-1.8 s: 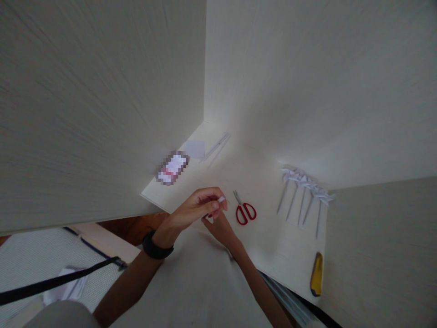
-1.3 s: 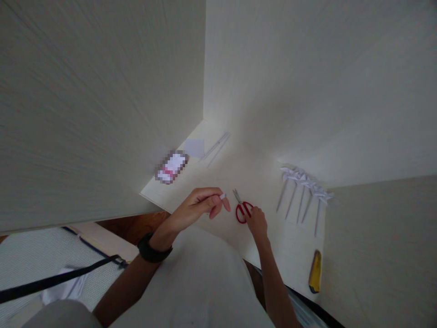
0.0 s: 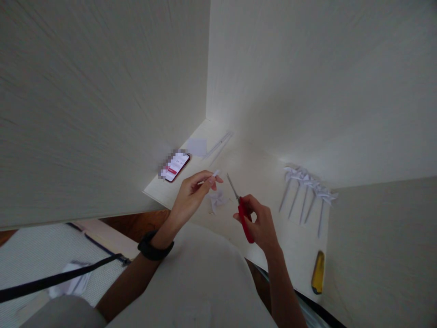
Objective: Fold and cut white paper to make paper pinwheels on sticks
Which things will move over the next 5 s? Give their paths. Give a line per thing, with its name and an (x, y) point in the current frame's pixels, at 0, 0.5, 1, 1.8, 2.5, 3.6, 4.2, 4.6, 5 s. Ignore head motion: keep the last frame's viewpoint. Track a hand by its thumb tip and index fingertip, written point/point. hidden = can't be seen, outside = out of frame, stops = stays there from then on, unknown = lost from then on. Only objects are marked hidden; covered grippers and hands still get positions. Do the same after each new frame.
left hand: (218, 177)/(219, 186) (219, 179)/(214, 193) (219, 180)/(216, 192) (219, 181)/(216, 193) (212, 174)/(215, 182) (215, 175)/(217, 188) (214, 176)/(216, 189) stops

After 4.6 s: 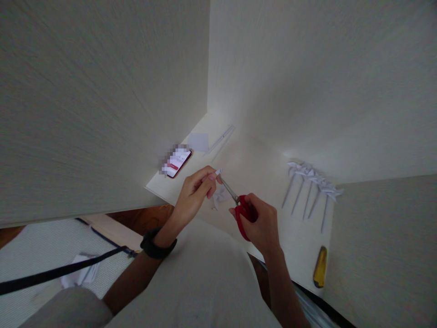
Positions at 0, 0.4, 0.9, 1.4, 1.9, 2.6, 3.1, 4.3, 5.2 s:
rolled white paper stick: (203, 182) (203, 183) (203, 183) (203, 182) (203, 182) (202, 183) (202, 184) (202, 185) (200, 191)

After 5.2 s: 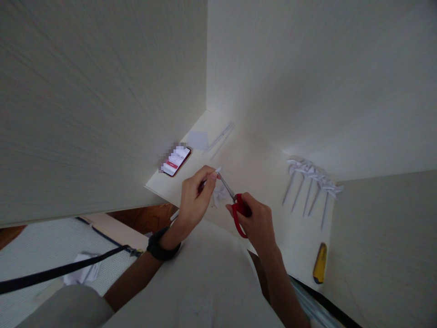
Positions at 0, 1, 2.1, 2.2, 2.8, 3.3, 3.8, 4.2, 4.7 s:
rolled white paper stick: (200, 190) (200, 178) (195, 176) (195, 176) (202, 179) (203, 189) (201, 183) (206, 176) (200, 165)
red-handled scissors: (236, 202) (252, 201) stops
white paper pinwheel head: (219, 194) (219, 194) (219, 194) (220, 195) (222, 189) (226, 182) (228, 181) (232, 179) hidden
left hand: (216, 173)/(218, 185) (210, 168)/(213, 174) (206, 167)/(211, 168) (206, 168)/(210, 168) (216, 171)/(219, 172) (224, 178)/(227, 178) (215, 176)/(218, 176) (221, 172)/(222, 172) (219, 162)/(219, 162)
right hand: (228, 202)/(238, 210) (251, 202)/(254, 200) (226, 195)/(225, 194) (222, 195)/(223, 194) (221, 192)/(225, 190) (223, 189)/(227, 186) (225, 185)/(229, 182) (225, 182)/(229, 179) (252, 167)/(251, 168)

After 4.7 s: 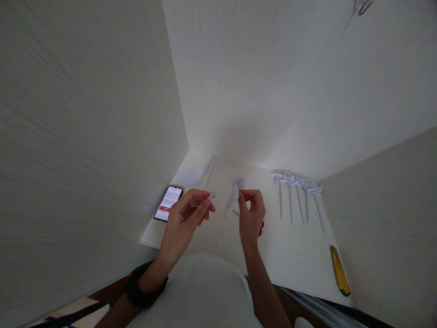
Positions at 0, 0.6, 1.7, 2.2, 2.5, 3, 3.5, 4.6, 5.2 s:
rolled white paper stick: (196, 207) (166, 208) (149, 238) (140, 237) (139, 238) (134, 235) (142, 230) (155, 237) hidden
left hand: (211, 200)/(211, 200) (185, 202)/(186, 203) (182, 222)/(180, 223) (175, 224)/(175, 225) (176, 226)/(176, 230) (170, 225)/(177, 228) (174, 225)/(182, 230) (184, 226)/(184, 215) (182, 231)/(185, 227)
right hand: (240, 193)/(240, 195) (217, 217)/(218, 230) (202, 229)/(203, 239) (197, 226)/(201, 238) (194, 232)/(203, 244) (202, 228)/(204, 238) (205, 229)/(203, 236) (204, 223)/(200, 227) (201, 225)/(199, 223)

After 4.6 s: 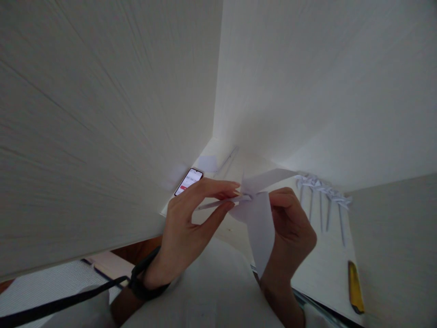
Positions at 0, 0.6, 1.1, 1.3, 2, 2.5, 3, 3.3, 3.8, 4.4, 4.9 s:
rolled white paper stick: (207, 206) hidden hidden hidden (238, 229) (237, 228) (247, 213) (252, 204) (258, 200) (272, 204) (305, 197)
white paper pinwheel head: (257, 202) (259, 200) (249, 198) (237, 191) (225, 186) (216, 181) (235, 170) (254, 169) (262, 165) (276, 174) (301, 173)
left hand: (231, 202)/(239, 190) (231, 206)/(246, 201) (228, 200)/(239, 196) (229, 193)/(232, 194) (226, 184)/(221, 190) (215, 179)/(214, 178) (239, 194)/(238, 189) (245, 216)/(246, 213) (246, 223)/(248, 222) (258, 226)/(258, 225) (263, 234)/(261, 233)
right hand: (252, 203)/(256, 205) (252, 203)/(255, 201) (250, 197)/(248, 198) (243, 195)/(244, 197) (239, 196)/(236, 192) (236, 225)/(232, 224) (245, 213)/(243, 213) (250, 203)/(248, 203) (254, 208)/(253, 206) (263, 218)/(264, 218) (296, 202)/(297, 200)

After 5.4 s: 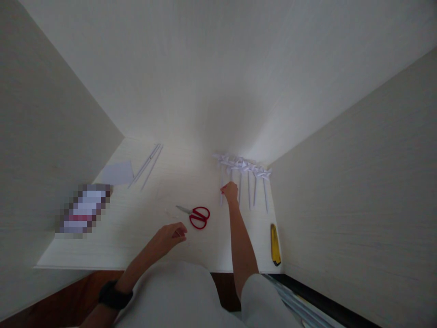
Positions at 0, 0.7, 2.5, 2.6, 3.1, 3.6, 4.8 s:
left hand: (184, 238)/(185, 236) (183, 237)/(184, 236) (129, 194)/(129, 190) (135, 190)/(133, 185) (143, 190)/(141, 184) unknown

